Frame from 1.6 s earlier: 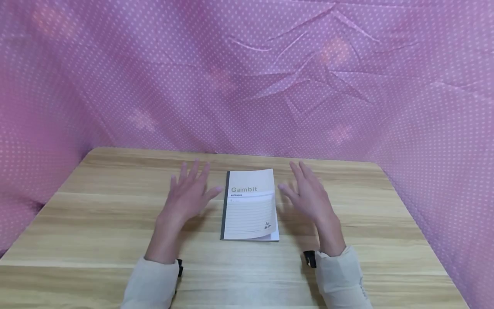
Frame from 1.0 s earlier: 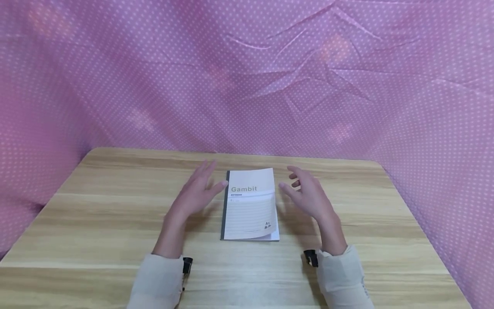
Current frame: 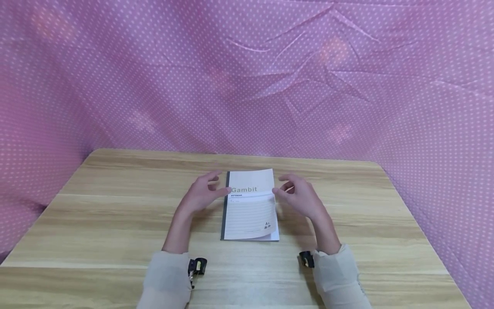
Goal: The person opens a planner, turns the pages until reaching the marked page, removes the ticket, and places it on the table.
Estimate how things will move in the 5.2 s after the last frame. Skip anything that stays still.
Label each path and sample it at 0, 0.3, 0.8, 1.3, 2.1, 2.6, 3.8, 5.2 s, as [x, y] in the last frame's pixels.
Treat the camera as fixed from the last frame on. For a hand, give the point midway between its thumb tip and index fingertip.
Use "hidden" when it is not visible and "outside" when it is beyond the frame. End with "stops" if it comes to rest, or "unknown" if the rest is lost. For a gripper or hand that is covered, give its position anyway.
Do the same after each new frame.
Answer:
left hand: [222, 179] [225, 181] [229, 185] [229, 186] [229, 181] [237, 176] [250, 187] [213, 179]
right hand: [273, 185] [271, 189] [269, 197] [268, 196] [256, 187] [246, 188] [245, 196] [261, 180]

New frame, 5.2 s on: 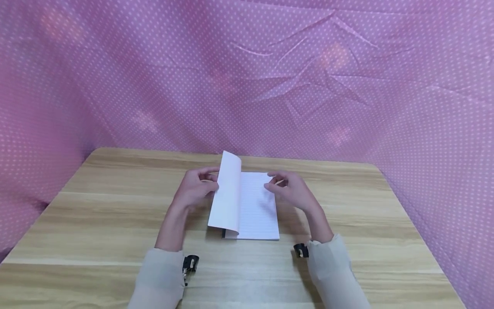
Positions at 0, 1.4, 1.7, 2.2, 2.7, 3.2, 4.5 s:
white Gambit notebook: [243, 201] [227, 202] stops
left hand: [215, 179] [180, 180] [177, 181] stops

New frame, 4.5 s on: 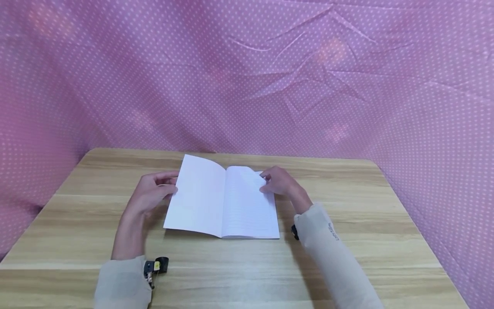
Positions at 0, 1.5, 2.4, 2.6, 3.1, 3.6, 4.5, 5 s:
left hand: [175, 182] [175, 180] [175, 178] stops
right hand: [256, 184] [251, 162] [229, 153] [222, 153] [212, 155] [200, 159] [187, 164] [184, 164]

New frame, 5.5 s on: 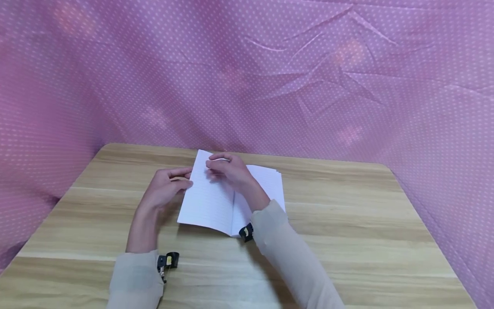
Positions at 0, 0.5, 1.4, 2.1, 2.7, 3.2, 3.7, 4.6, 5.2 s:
right hand: [205, 162] [231, 161] [255, 162] [267, 166] [269, 173] [269, 175] [270, 172] [270, 169] [265, 165]

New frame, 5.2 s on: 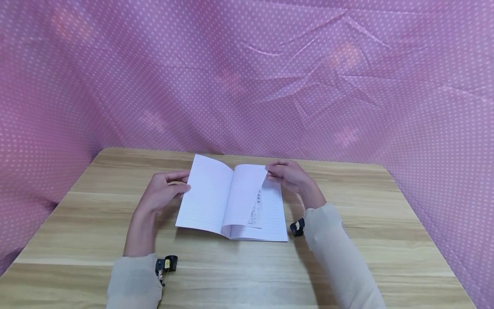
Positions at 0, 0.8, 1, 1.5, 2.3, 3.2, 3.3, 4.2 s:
right hand: [264, 168] [253, 158] [250, 158] [239, 157] [223, 163] [207, 157] [206, 157] [219, 159]

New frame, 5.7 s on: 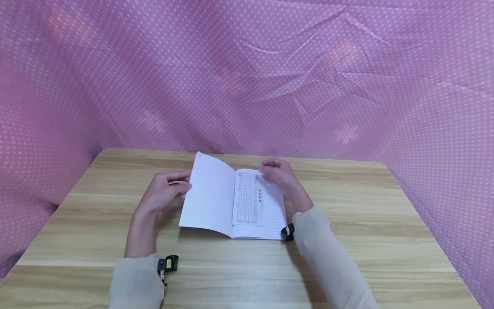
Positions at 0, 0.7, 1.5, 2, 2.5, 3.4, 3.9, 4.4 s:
white Gambit notebook: [233, 200] [233, 198] [232, 199] [232, 200] [234, 200] [241, 198] [247, 198] [250, 198]
printed paper ticket: [249, 198] [247, 196] [247, 197] [250, 200] [255, 198] [272, 191] [285, 192] [294, 187]
left hand: [189, 179] [189, 177] [189, 178] [187, 178] [192, 177] [211, 172] [220, 172] [227, 173]
right hand: [258, 165] [257, 177] [255, 174] [257, 174] [260, 171] [274, 163] [284, 161] [295, 159]

